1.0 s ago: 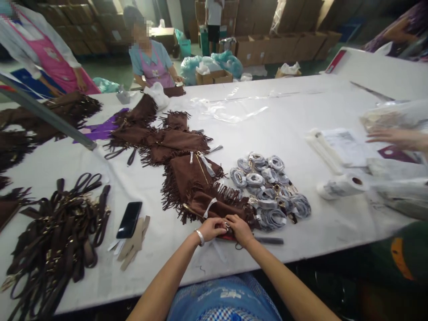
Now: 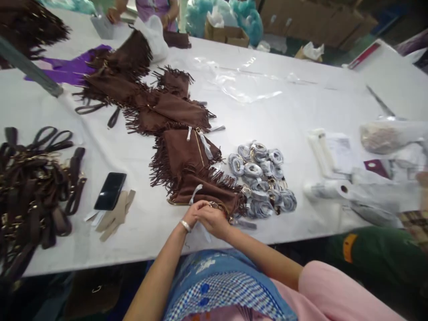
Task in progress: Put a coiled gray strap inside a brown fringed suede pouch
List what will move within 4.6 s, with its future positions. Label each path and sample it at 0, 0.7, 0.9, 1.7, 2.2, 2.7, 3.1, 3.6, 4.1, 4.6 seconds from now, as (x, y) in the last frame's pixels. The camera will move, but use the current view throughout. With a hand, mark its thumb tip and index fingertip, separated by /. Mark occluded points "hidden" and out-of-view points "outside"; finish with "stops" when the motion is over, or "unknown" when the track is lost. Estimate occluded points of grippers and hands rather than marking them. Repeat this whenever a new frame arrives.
brown fringed suede pouch: (207, 193) (212, 177) (214, 178) (222, 198) (224, 203) (216, 202) stops
bundle of white tag fasteners: (203, 234) (203, 234) (203, 234) (247, 205) (215, 212) (204, 223) (187, 226) (123, 230) (70, 234) (157, 194)
small clear plastic bag: hidden (224, 196) (224, 196) (224, 196) (224, 196) (214, 169) (225, 161) (152, 205) (76, 229) (85, 226)
right hand: (200, 216)/(196, 216) (205, 219)/(203, 219) (220, 224)/(215, 222) (246, 216)/(239, 222) (243, 199)/(240, 191) (216, 176)/(219, 171) (235, 162)/(233, 163) (141, 216)/(145, 208) (135, 217)/(138, 213) (169, 223)/(175, 216)

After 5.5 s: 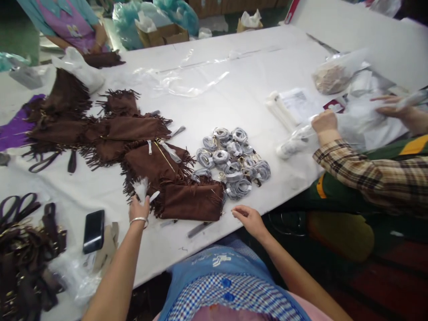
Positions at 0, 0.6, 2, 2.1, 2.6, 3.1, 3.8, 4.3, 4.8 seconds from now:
brown fringed suede pouch: (190, 201) (190, 201) (190, 201) (190, 201) (190, 201) (190, 201) (199, 200) (196, 199) (199, 202)
coiled gray strap: hidden hidden (265, 167) (265, 167) (265, 168) (259, 172) (257, 181) (246, 200) (247, 203)
right hand: (233, 212)/(232, 212) (243, 195)/(238, 191) (266, 179)/(258, 176) (261, 179)/(255, 176) (256, 178)/(251, 176) (251, 179)/(247, 178) (247, 193)/(244, 193) (223, 205)/(221, 203) (227, 208)/(226, 206)

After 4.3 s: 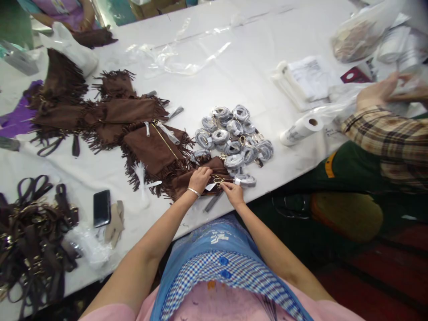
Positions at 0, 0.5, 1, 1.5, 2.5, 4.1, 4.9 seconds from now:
brown fringed suede pouch: (194, 179) (197, 181) (200, 182) (201, 182) (200, 181) (199, 182) (199, 187)
coiled gray strap: (245, 180) (247, 183) (248, 184) (249, 184) (245, 185) (246, 185) (240, 195)
left hand: (210, 178)/(212, 175) (218, 192)/(215, 190) (220, 194)/(218, 193) (217, 193)/(217, 192) (211, 189)/(215, 190) (214, 183)/(214, 182) (222, 194)/(222, 191)
right hand: (222, 185)/(220, 184) (225, 188)/(225, 187) (228, 193)/(227, 192) (231, 194)/(231, 194) (223, 190)/(221, 190) (224, 190)/(219, 190) (226, 190)/(223, 187)

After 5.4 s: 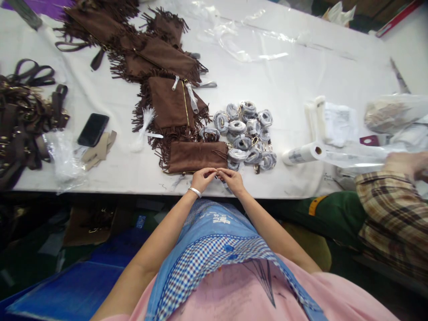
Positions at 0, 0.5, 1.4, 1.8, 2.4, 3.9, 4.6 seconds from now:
brown fringed suede pouch: (197, 156) (197, 156) (197, 156) (198, 156) (203, 159) (208, 164) (193, 164)
coiled gray strap: (227, 183) (227, 183) (228, 186) (231, 183) (228, 180) (223, 161) hidden
left hand: (217, 173)/(218, 171) (217, 174)/(216, 169) (212, 173)/(212, 168) (197, 166)/(201, 161) (205, 163)/(211, 159) (206, 154)/(205, 146) (191, 169)/(185, 149)
right hand: (219, 172)/(217, 170) (219, 174)/(217, 172) (223, 176)/(222, 172) (230, 191)/(230, 176) (234, 176)/(227, 176) (235, 165)/(233, 162) (188, 164)/(188, 166)

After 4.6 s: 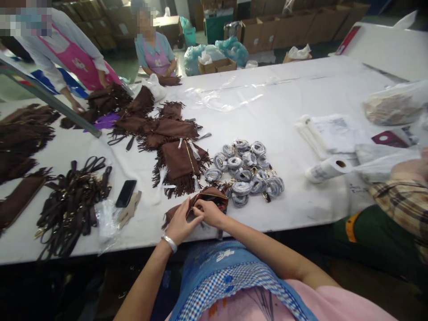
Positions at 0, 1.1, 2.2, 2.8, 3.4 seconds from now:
brown fringed suede pouch: (201, 207) (184, 197) hidden (261, 127) (261, 127)
brown fringed suede pouch: (181, 160) (181, 160) (181, 160) (180, 158) (180, 175)
left hand: (198, 214)/(191, 196) (169, 191)/(174, 189) (182, 172)/(182, 173) (176, 164)/(179, 163) (177, 186)/(176, 181)
right hand: (195, 209)/(195, 210) (204, 204)/(198, 179) unknown

